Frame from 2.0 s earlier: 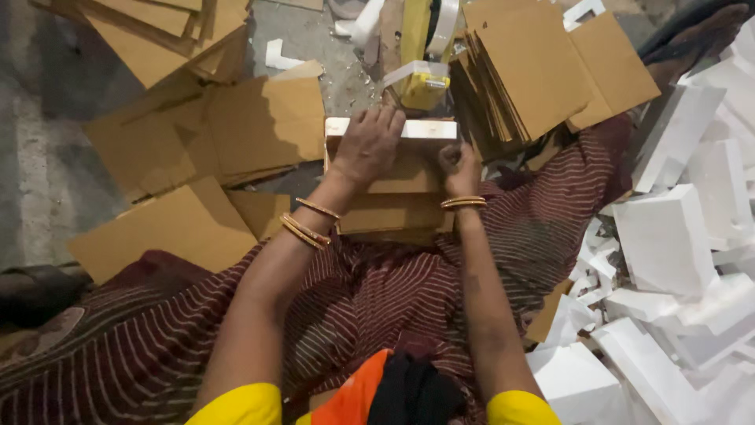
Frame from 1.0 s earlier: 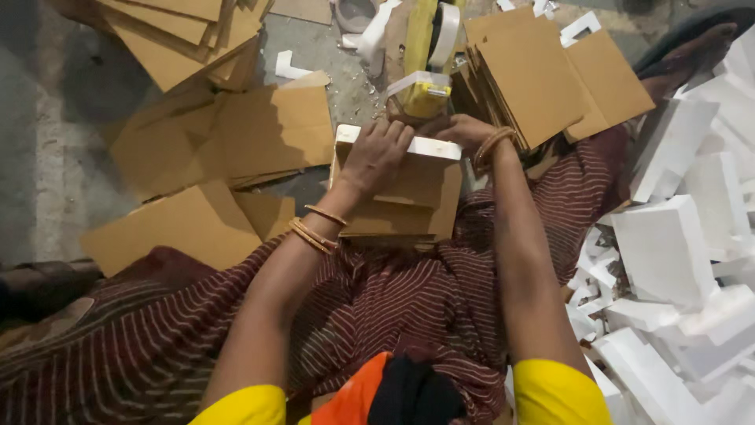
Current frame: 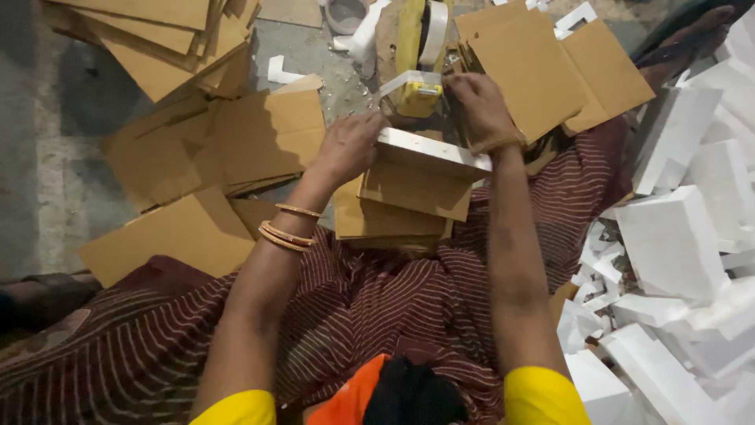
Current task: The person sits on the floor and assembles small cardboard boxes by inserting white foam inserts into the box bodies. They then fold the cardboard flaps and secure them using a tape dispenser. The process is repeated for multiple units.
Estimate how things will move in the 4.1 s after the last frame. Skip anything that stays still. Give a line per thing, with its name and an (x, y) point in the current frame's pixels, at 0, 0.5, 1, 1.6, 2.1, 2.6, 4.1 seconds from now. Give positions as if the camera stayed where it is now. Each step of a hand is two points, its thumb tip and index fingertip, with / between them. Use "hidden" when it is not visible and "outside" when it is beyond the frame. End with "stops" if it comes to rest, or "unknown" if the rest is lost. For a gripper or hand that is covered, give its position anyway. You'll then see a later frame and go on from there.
white foam corner piece clad in cardboard: (425, 172) (443, 161) (445, 166) (440, 169) (437, 167) (437, 167) (452, 140)
left hand: (366, 141)/(380, 127) (388, 136)/(396, 120) (411, 155)/(399, 133) (392, 158)/(395, 124) (383, 153)/(389, 129) (387, 153)/(388, 132) (417, 158)/(393, 119)
right hand: (456, 82)/(448, 85) (411, 163)/(408, 158) (407, 175)/(410, 168) (417, 118)/(426, 127) (413, 113)/(413, 119) (410, 125)/(414, 123) (470, 165)/(486, 155)

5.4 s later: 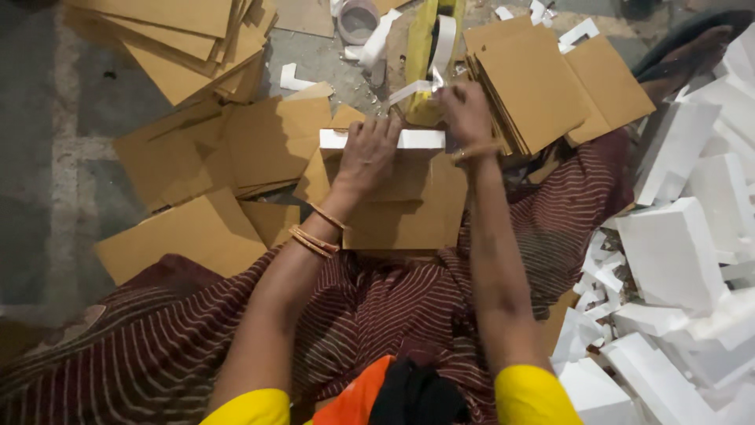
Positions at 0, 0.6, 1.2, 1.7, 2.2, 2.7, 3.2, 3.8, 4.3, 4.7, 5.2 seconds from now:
white foam corner piece clad in cardboard: (382, 159) (386, 157) (383, 159) (386, 161) (388, 161) (397, 164) (397, 164) (441, 172) (440, 170) (456, 168) (454, 169)
left hand: (385, 146)/(394, 120) (394, 143)/(401, 126) (396, 147)/(401, 129) (392, 148)/(402, 128) (403, 153)/(404, 128) (406, 149)/(413, 136) (407, 149)/(414, 138) (386, 153)/(399, 132) (394, 154)/(402, 131) (407, 148)/(411, 128) (405, 156)/(409, 129)
right hand: (442, 86)/(439, 91) (443, 168)/(443, 160) (436, 118)/(431, 126) (455, 115)/(439, 120) (435, 122)/(431, 125) (440, 141)/(434, 142) (447, 141)/(446, 127) (478, 158)/(486, 136) (441, 89)/(439, 92) (416, 168)/(413, 162) (414, 173)/(410, 173)

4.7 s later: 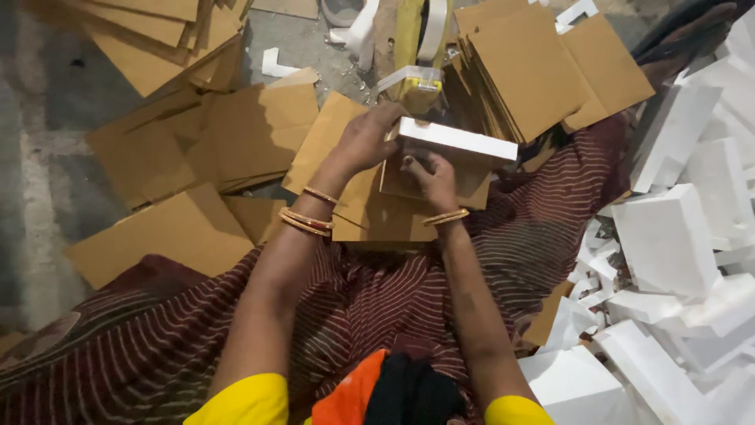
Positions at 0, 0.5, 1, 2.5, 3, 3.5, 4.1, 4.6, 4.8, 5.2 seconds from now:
white foam corner piece clad in cardboard: (448, 159) (447, 160) (445, 160) (450, 185) (457, 189) (558, 139) hidden hidden hidden hidden
creased brown cardboard sheet: (336, 158) (336, 158) (336, 158) (336, 158) (336, 158) (367, 172) (382, 168) (371, 194) (373, 195) (381, 193)
left hand: (399, 140)/(403, 119) (397, 148)/(400, 120) (388, 145)/(399, 116) (413, 169)/(426, 123) (433, 157)/(449, 127) (348, 156)/(319, 119) (358, 166)/(341, 126) (364, 175)/(371, 126) (377, 146)/(374, 124) (360, 183)/(363, 136)
right hand: (408, 159)/(405, 153) (406, 165)/(402, 165) (417, 102)/(420, 110) (457, 187)/(460, 157) (463, 190)/(463, 151) (557, 179)/(559, 163) (340, 214)/(330, 190) (651, 254)/(725, 243) (649, 259)/(701, 255) (650, 258)/(686, 256)

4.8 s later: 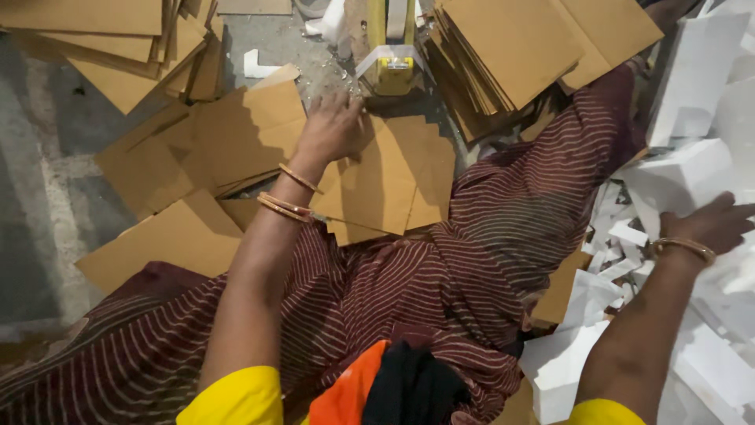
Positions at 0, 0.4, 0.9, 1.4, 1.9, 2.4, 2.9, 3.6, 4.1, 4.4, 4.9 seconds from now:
white L-shaped foam piece: (682, 189) (671, 190) (655, 194) (411, 142) (393, 148) (392, 148) (388, 146) (382, 140) stops
creased brown cardboard sheet: (363, 172) (370, 169) (368, 182) (386, 147) (386, 141) (387, 140) (388, 136) hidden hidden hidden hidden
brown cardboard sheet: (512, 42) (512, 42) (512, 42) (512, 42) (512, 42) (512, 42) (512, 42) (512, 42) (515, 25) (523, 6) (392, 177)
left hand: (364, 123)/(359, 101) (351, 162)/(348, 114) (358, 165)/(350, 124) (371, 95)/(360, 81) (404, 145)/(394, 119) (398, 139)/(396, 117) (360, 138)/(338, 100) (382, 134)/(372, 110) stops
right hand: (664, 215)/(721, 204) (664, 213)/(704, 207) (631, 217)/(671, 214) (414, 181)/(404, 162) (379, 189)/(376, 155) (432, 142)/(459, 100) (415, 147)/(448, 101) (466, 110)/(458, 89) (531, 45)/(572, 9) (532, 38)/(569, 3) (461, 174)/(454, 165)

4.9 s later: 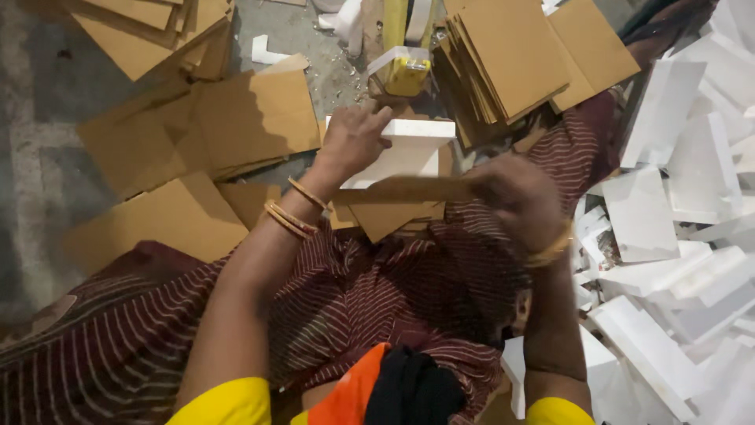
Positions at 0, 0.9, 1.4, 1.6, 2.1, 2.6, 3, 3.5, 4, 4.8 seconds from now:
white L-shaped foam piece: (390, 148) (390, 149) (390, 143) (388, 139) (378, 138) (373, 140) (374, 139) (375, 135) (374, 137) (375, 143)
brown cardboard sheet: (413, 190) (390, 170) (391, 163) (390, 160) (378, 160) stops
left hand: (389, 145)/(387, 118) (374, 146)/(386, 118) (374, 140)/(382, 118) (375, 137)/(384, 112) stops
right hand: (475, 190)/(470, 180) (406, 162)/(417, 132) (425, 152)/(469, 100) (411, 150)/(446, 106) (399, 145)/(427, 110) (464, 82)/(450, 75) (427, 54)/(421, 60) (419, 147)/(416, 146) (427, 146)/(430, 123) (416, 117)/(410, 114)

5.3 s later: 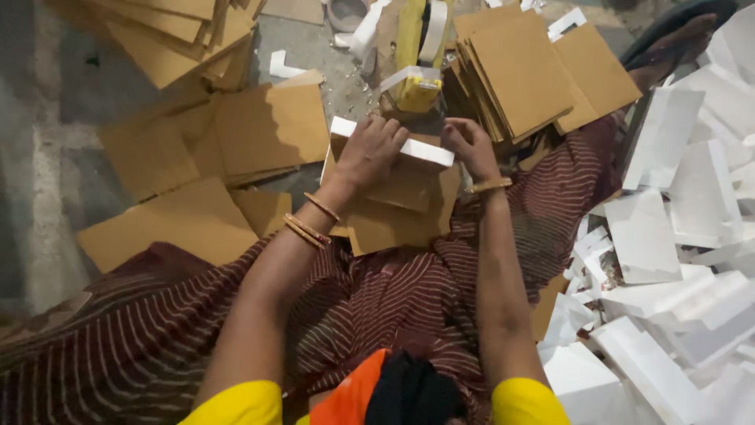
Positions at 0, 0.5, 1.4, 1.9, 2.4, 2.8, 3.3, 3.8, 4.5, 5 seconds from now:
white L-shaped foam piece: (389, 159) (426, 166) (445, 161) (443, 160) (443, 161) (443, 168) (443, 172) (445, 126) (380, 156) (380, 159)
brown cardboard sheet: (389, 181) (419, 184) (436, 179) (435, 178) (430, 177) (430, 184) (432, 188) (441, 146) (385, 174) (385, 178)
left hand: (392, 152)/(398, 138) (366, 149)/(370, 130) (394, 146)/(394, 121) (405, 150)/(401, 129) (388, 148)/(396, 125) (387, 152)/(394, 134) (395, 158)/(390, 142) (414, 156)/(392, 120) (380, 144)/(390, 123) (381, 148)/(389, 125)
right hand: (450, 132)/(448, 124) (488, 173)/(476, 145) (409, 162)/(407, 158) (408, 168)/(403, 161) (423, 106)/(420, 105) (411, 130)/(413, 126) (441, 124)/(449, 112) (479, 149)/(491, 137) (457, 146)/(458, 135) (427, 75)/(428, 82)

